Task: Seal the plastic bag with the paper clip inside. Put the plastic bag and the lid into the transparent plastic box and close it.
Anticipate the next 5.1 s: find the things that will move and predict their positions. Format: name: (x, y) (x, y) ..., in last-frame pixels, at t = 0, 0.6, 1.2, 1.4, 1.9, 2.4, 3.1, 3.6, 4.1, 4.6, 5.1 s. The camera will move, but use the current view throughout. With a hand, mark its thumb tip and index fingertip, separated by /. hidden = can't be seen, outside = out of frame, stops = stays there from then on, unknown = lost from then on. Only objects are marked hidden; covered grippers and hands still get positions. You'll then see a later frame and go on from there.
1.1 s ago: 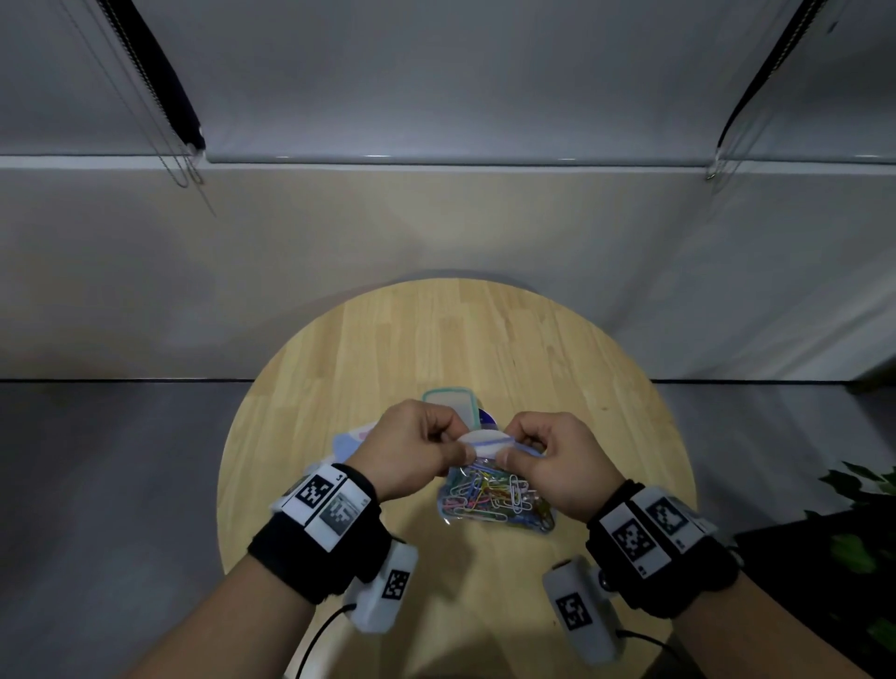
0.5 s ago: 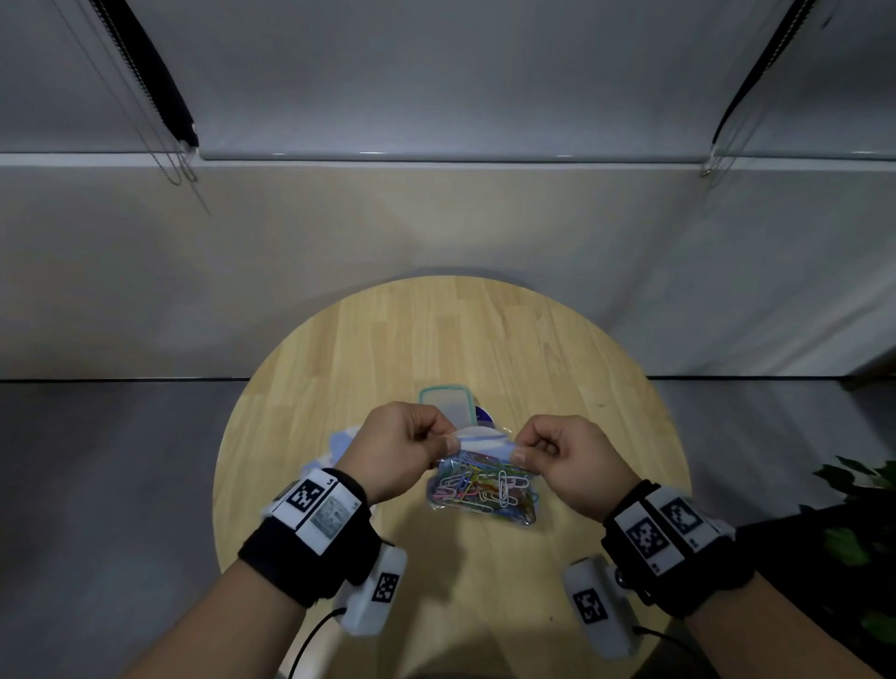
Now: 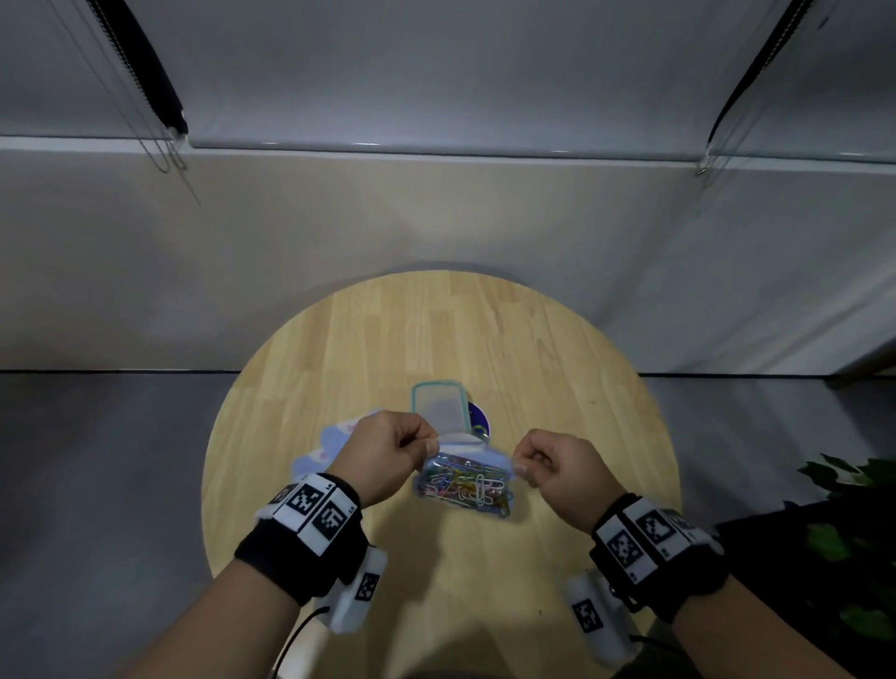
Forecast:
clear bag of colorful paper clips: (466, 477) (480, 488) (514, 479) (497, 468) stops
clear lid with teal rim: (441, 409) (441, 409) (439, 442) (439, 486) (438, 521) (432, 533) (428, 533) (429, 535) (429, 535) (429, 535) (439, 534)
transparent plastic box: (441, 412) (441, 412) (439, 445) (439, 489) (438, 523) (432, 535) stops
bunch of light blue plastic packets: (326, 449) (326, 449) (326, 449) (326, 449) (326, 449) (326, 449) (326, 449) (331, 455) (342, 450) (340, 491) (338, 465)
left hand: (432, 443)/(434, 457) (460, 460)/(455, 470) (456, 520)/(458, 471) (438, 534)/(440, 523) (425, 523)/(410, 521) (404, 503)/(398, 474) (413, 524)/(401, 536) (323, 453)/(285, 472) (340, 450)/(326, 449) (336, 491)/(302, 476) (328, 469)/(319, 476)
right hand: (516, 464)/(519, 472) (506, 492)/(512, 488) (535, 482)/(544, 459) (489, 469)/(485, 463) (461, 528)/(468, 523) (453, 501)/(457, 471) (457, 515)/(464, 509) (457, 518)/(466, 508) (460, 515)/(468, 500) (458, 516)/(472, 505) (472, 519)/(466, 486)

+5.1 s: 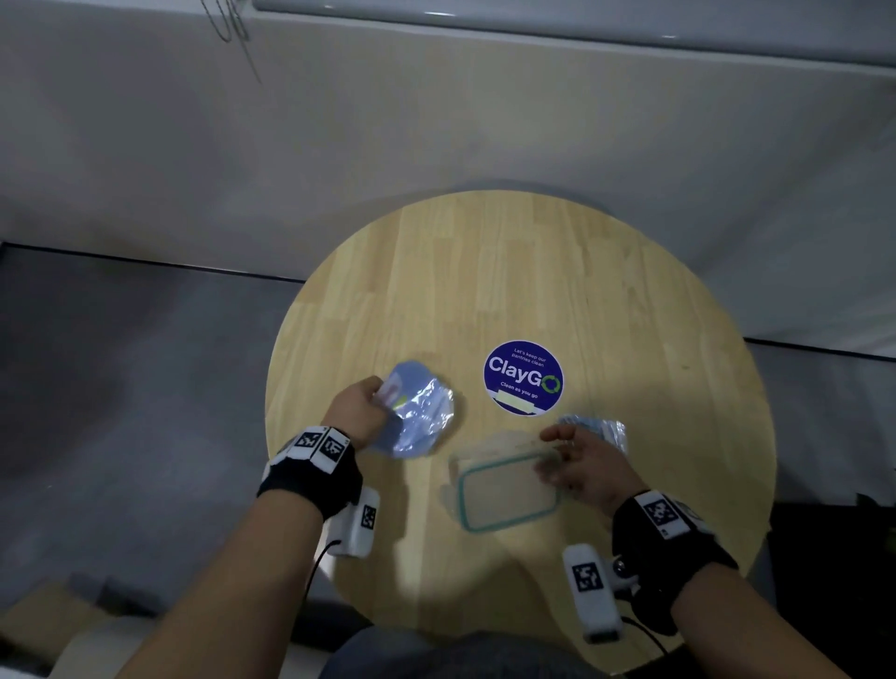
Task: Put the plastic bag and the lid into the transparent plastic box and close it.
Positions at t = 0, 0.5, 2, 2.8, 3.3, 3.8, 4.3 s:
clear lid with teal rim: (507, 489) (543, 561) (512, 500) (497, 472) stops
bunch of light blue plastic packets: (414, 409) (505, 481) (503, 475) (498, 473) stops
left hand: (393, 402)/(384, 408) (481, 457)/(481, 443) (477, 467)/(482, 460) (475, 481)/(456, 445) (465, 454)/(446, 439) (472, 462)/(438, 462) (459, 478)/(441, 477)
right hand: (545, 480)/(543, 445) (582, 526)/(555, 504) (543, 491)/(533, 460) (524, 439)/(523, 443) (521, 438)/(520, 432) (521, 438)/(542, 448) (525, 444)/(539, 451)

